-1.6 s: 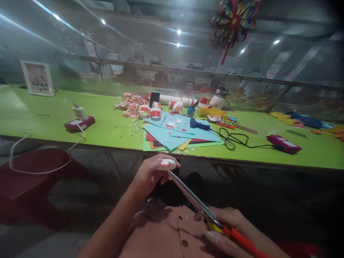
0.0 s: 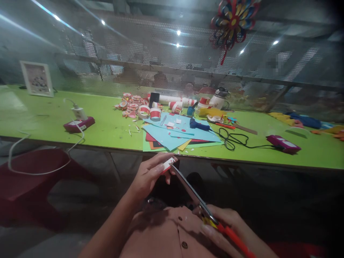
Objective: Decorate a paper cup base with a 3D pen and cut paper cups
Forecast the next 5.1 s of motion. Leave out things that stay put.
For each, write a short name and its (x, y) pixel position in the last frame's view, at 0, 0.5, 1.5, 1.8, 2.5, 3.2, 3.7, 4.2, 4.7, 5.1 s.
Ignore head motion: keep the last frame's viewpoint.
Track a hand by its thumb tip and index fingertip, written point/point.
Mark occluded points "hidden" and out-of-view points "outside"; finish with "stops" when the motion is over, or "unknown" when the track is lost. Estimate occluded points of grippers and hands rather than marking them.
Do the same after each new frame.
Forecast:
red and white paper cup base: (168, 165) (167, 166) (170, 174) (173, 176) (178, 179) (180, 181) stops
large scissors with red and yellow handles: (209, 214) (214, 213) (229, 188) (233, 189) (236, 188) (237, 189) (238, 187) (238, 189) stops
left hand: (166, 166)/(175, 156) (166, 162)/(177, 157) (165, 160)/(182, 168) (169, 163)/(184, 167) (172, 164)/(185, 172) (174, 166)/(188, 174) (176, 164)/(188, 176) (176, 168)/(187, 180) (176, 164)/(191, 185) (175, 164)/(191, 174)
right hand: (204, 224)/(192, 215) (205, 221)/(195, 209) (238, 193)/(219, 175) (246, 191)/(223, 176) (248, 188)/(226, 176) (250, 190)/(229, 179) (251, 189)/(229, 175) (250, 189)/(231, 178) (251, 191)/(229, 179) (251, 192)/(227, 179)

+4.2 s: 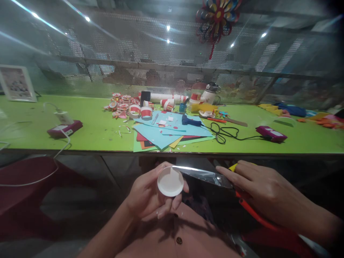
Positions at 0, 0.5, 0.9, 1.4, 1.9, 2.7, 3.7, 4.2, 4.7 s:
left hand: (164, 166)/(175, 178) (165, 162)/(179, 182) (164, 162)/(180, 171) (166, 164)/(177, 171) (162, 167)/(176, 174) (162, 170)/(176, 173) (162, 171)/(175, 171) (163, 171)/(176, 172) (164, 171)/(176, 174)
right hand: (237, 181)/(219, 172) (239, 182)/(218, 173) (239, 183)/(216, 172) (239, 181)/(217, 172) (241, 181)/(219, 171) (241, 175)/(220, 166) (238, 174)/(218, 165) (235, 177)/(217, 167) (235, 176)/(218, 167)

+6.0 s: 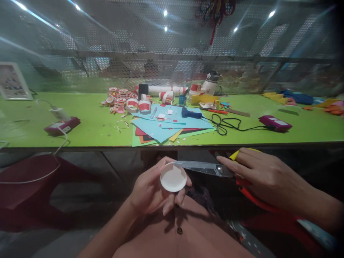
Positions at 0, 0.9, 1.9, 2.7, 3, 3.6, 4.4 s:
red and white paper cup base: (174, 177) (173, 176) (176, 176) (176, 173) (169, 170) (167, 171) (162, 170)
large scissors with red and yellow handles: (226, 171) (225, 172) (225, 165) (211, 164) (223, 202) (219, 205) (217, 201)
left hand: (166, 161)/(176, 170) (168, 160)/(181, 171) (172, 164)/(185, 163) (177, 176)/(185, 162) (170, 172)/(177, 158) (168, 176)/(178, 159) (158, 172)/(171, 158)
right hand: (237, 168)/(219, 161) (237, 171)/(220, 165) (222, 174)/(211, 162) (199, 169)/(195, 156) (217, 211)/(206, 196) (215, 214)/(202, 197) (212, 208)/(202, 192)

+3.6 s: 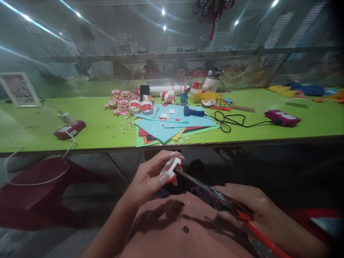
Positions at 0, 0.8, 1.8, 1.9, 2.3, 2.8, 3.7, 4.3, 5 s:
red and white paper cup base: (171, 170) (165, 169) (178, 188) (179, 188) (177, 171) (164, 160) (159, 157) (156, 151) (160, 152)
large scissors with red and yellow handles: (225, 203) (223, 199) (202, 160) (200, 163) (228, 173) (212, 189) (204, 187) (207, 185) (210, 169)
left hand: (171, 175)/(181, 157) (161, 172)/(174, 157) (178, 170)/(200, 179) (180, 175)/(199, 182) (174, 159)/(190, 163) (156, 149)/(169, 153) (152, 150)/(163, 150) (146, 147)/(154, 145) (161, 158)/(156, 140)
right hand: (221, 212)/(207, 195) (218, 206)/(207, 190) (193, 170)/(188, 158) (191, 174)/(188, 161) (216, 174)/(215, 166) (201, 195)/(198, 185) (207, 196)/(191, 191) (205, 191)/(194, 190) (201, 174)/(197, 170)

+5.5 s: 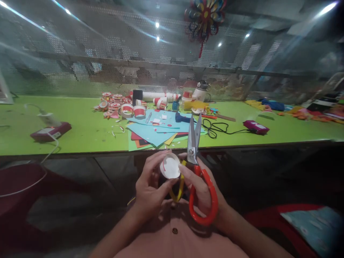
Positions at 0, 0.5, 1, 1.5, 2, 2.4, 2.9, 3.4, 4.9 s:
red and white paper cup base: (170, 166) (177, 170) (178, 179) (174, 176) (168, 170) (164, 164) stops
large scissors with red and yellow handles: (193, 161) (197, 157) (195, 163) (193, 163) (206, 169) (208, 201) (204, 204) stops
left hand: (176, 180)/(163, 157) (165, 161)/(180, 164) (173, 169)/(186, 167) (166, 167)/(182, 169) (162, 168)/(174, 161) (161, 167)/(171, 156) (163, 168)/(172, 155) (163, 168)/(172, 154) (163, 172)/(172, 155)
right hand: (181, 166)/(180, 159) (185, 171)/(183, 158) (185, 175)/(181, 161) (182, 175)/(179, 161) (196, 177)/(192, 164) (212, 222)/(200, 210) (199, 218)/(193, 209) (198, 213)/(194, 212) (196, 222)/(197, 218)

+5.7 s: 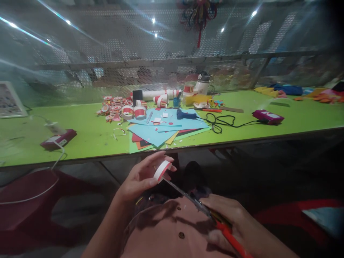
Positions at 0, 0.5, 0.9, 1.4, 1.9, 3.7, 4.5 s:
red and white paper cup base: (162, 171) (162, 175) (163, 174) (164, 174) (165, 171) (151, 161) (155, 163)
large scissors with red and yellow handles: (206, 211) (212, 209) (211, 208) (212, 209) (207, 201) (205, 196) (196, 203)
left hand: (157, 182)/(164, 152) (157, 189)/(165, 152) (159, 187)/(166, 152) (158, 187)/(166, 152) (160, 179)/(167, 155) (142, 155)/(155, 149) (154, 171)/(157, 151)
right hand: (206, 239)/(194, 203) (223, 225)/(199, 220) (219, 221)/(202, 223) (217, 222)/(196, 214) (208, 208)/(199, 217) (211, 205)/(195, 208) (191, 214)/(181, 208)

